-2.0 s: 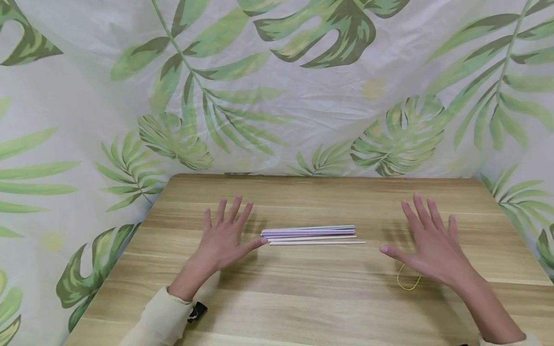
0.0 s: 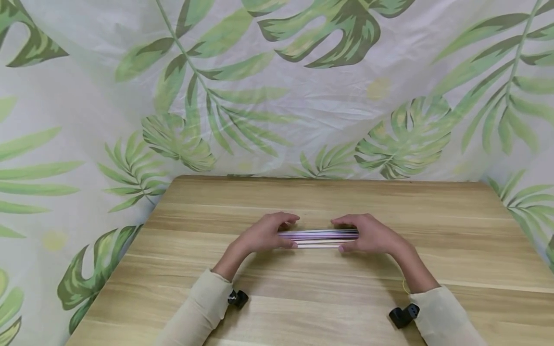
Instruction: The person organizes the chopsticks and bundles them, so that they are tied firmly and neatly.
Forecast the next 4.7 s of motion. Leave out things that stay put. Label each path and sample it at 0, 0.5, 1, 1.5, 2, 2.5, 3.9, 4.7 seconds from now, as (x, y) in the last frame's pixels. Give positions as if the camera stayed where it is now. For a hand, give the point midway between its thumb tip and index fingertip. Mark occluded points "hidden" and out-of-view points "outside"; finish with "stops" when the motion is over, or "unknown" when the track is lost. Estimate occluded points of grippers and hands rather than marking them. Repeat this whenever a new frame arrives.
bunch of pastel chopsticks: (317, 238) (318, 244) (318, 248) (319, 248) (320, 248) (321, 249) (324, 250) (324, 252)
left hand: (288, 230) (285, 240) (285, 245) (286, 246) (287, 247) stops
right hand: (324, 235) (329, 242) (330, 248) (330, 249) (331, 249) (333, 250) (335, 253) (337, 254)

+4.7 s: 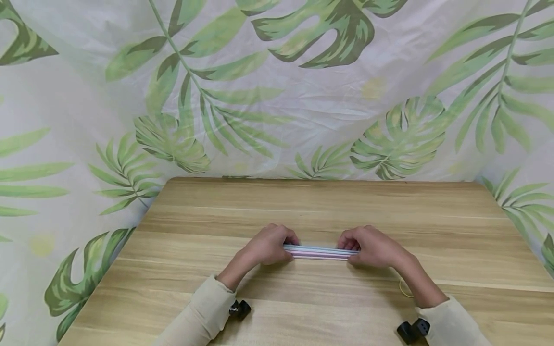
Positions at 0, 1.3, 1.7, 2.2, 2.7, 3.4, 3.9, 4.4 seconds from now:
bunch of pastel chopsticks: (320, 253) (322, 246) (324, 242) (324, 232) (324, 232) (325, 233) (323, 231) (324, 228)
left hand: (285, 252) (285, 249) (287, 245) (286, 233) stops
right hand: (333, 255) (333, 245) (335, 243) (336, 237) (335, 236) (333, 235) (331, 234) (330, 230)

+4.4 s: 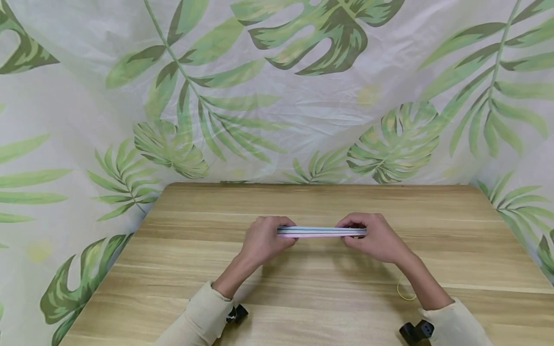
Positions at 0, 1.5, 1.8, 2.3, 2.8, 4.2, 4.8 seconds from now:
right hand: (327, 233) (327, 234) (328, 234) (324, 239) (324, 239) (324, 241) (325, 245)

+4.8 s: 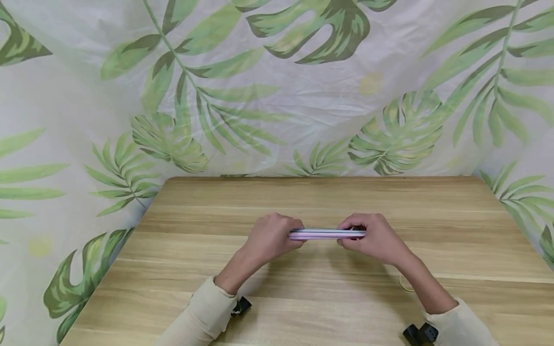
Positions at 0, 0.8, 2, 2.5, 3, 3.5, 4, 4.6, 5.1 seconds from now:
yellow rubber band: (405, 282) (405, 282) (405, 282) (416, 278) (415, 278) (406, 272) (384, 253) (373, 240) (369, 229)
right hand: (327, 238) (342, 243) (400, 261) (398, 260) (398, 260) (385, 248) (373, 235) (361, 225) (356, 215)

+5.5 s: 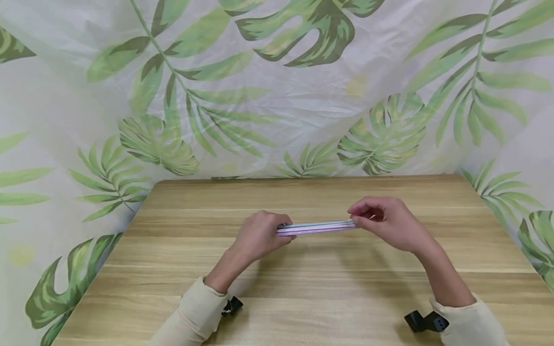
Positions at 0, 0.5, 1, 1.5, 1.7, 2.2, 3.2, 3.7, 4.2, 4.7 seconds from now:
bunch of pastel chopsticks: (316, 228) (312, 222) (306, 214) (304, 207) (305, 206) (303, 204) (307, 197) (316, 204) (320, 215) (322, 216)
yellow rubber band: (352, 223) (345, 221) (343, 218) (344, 218) (345, 219) (337, 218) (344, 211) (362, 211) (357, 215) (351, 220)
left hand: (282, 234) (279, 229) (273, 223) (271, 219) (272, 219) (271, 219) (276, 213) (281, 216) (283, 221) (285, 224)
right hand: (340, 218) (335, 223) (337, 222) (331, 220) (332, 220) (324, 231) (325, 204) (345, 193) (335, 204) (329, 214)

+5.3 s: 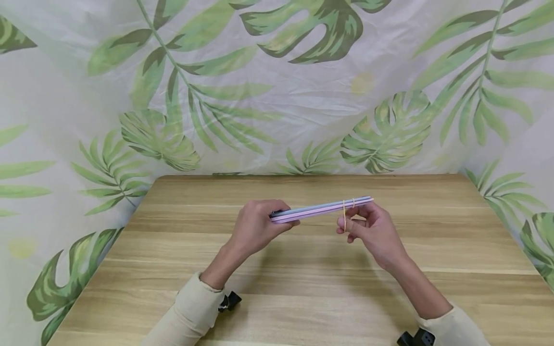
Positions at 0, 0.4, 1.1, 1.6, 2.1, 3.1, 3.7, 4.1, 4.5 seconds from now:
bunch of pastel chopsticks: (320, 209) (316, 208) (311, 202) (313, 196) (318, 203) (324, 219) (322, 219) (322, 220) (324, 222)
yellow rubber band: (346, 213) (340, 215) (333, 218) (344, 207) (357, 207) (349, 219) (349, 218) (345, 219) (340, 221)
right hand: (331, 218) (322, 228) (312, 232) (331, 203) (347, 194) (338, 214) (344, 215) (339, 219) (333, 220)

